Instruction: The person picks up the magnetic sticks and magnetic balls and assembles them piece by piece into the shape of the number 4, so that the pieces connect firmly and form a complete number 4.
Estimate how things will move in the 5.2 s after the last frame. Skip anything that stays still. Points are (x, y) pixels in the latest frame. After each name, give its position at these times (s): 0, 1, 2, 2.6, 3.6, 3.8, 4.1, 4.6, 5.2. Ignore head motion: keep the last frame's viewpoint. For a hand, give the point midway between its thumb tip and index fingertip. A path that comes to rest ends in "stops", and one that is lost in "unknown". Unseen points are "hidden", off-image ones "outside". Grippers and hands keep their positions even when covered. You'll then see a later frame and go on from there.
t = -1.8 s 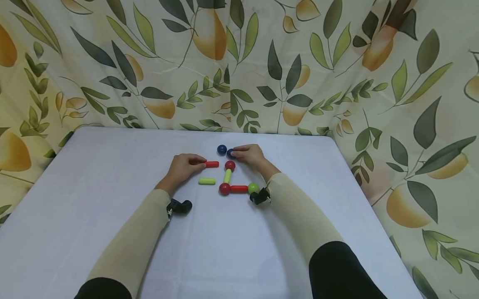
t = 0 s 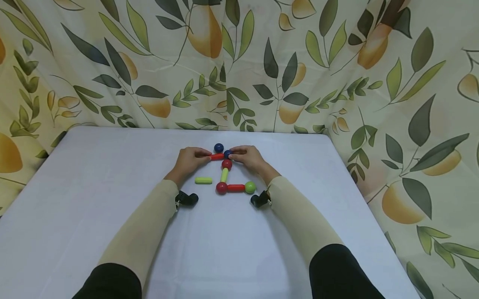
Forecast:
red magnetic stick: (217, 157) (217, 155) (238, 155) (248, 159) (253, 163) (252, 164) (251, 166) (254, 168) (252, 172)
blue magnetic ball: (228, 154) (229, 154) (249, 154) (260, 157) (262, 158) (261, 157) (258, 156) (254, 156) (252, 159)
left hand: (220, 156) (219, 156) (216, 162) (210, 179) stops
right hand: (238, 153) (239, 152) (259, 153) (270, 155) (272, 155) (271, 155) (268, 153) (265, 154) (263, 157)

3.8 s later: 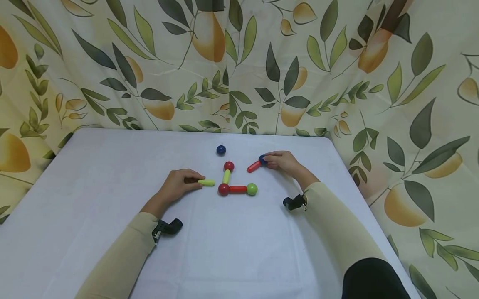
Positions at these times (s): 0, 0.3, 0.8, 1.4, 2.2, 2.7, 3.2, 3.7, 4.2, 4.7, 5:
red magnetic stick: (254, 166) (253, 167) (256, 170) (254, 173) (253, 176) stops
blue magnetic ball: (263, 159) (260, 158) (256, 158) (254, 161) (253, 164) stops
right hand: (273, 157) (270, 155) (266, 156) (264, 159) (262, 162) (262, 163) (261, 164) (260, 164) (259, 157) (247, 146) (237, 146)

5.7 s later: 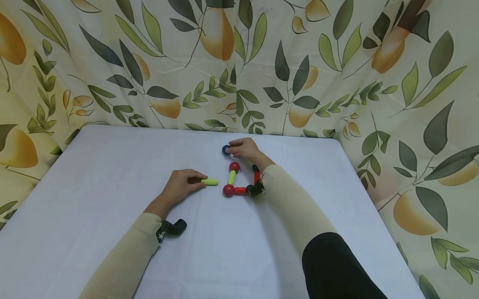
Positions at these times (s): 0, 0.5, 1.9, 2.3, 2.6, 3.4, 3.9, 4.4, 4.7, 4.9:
blue magnetic ball: (227, 150) (227, 151) (230, 156) (234, 157) (233, 161) (230, 173) (230, 174) (229, 177) (231, 179) (233, 181)
right hand: (236, 147) (236, 149) (240, 154) (243, 156) (244, 159) (240, 172) (240, 172) (240, 175) (241, 178) (243, 180)

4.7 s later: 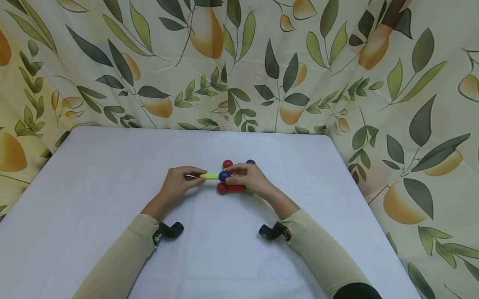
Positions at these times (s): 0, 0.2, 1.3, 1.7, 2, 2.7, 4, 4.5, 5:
lime green magnetic stick: (210, 176) (210, 177) (215, 186) (217, 189) (223, 190) (243, 197) (251, 201) stops
blue magnetic ball: (224, 176) (225, 179) (221, 200) (222, 202) (227, 205) (246, 213) (252, 215) stops
left hand: (215, 176) (215, 177) (221, 180) (224, 182) (224, 180) (229, 187) stops
right hand: (234, 175) (236, 177) (233, 199) (232, 200) (238, 202) (256, 211) (262, 214) stops

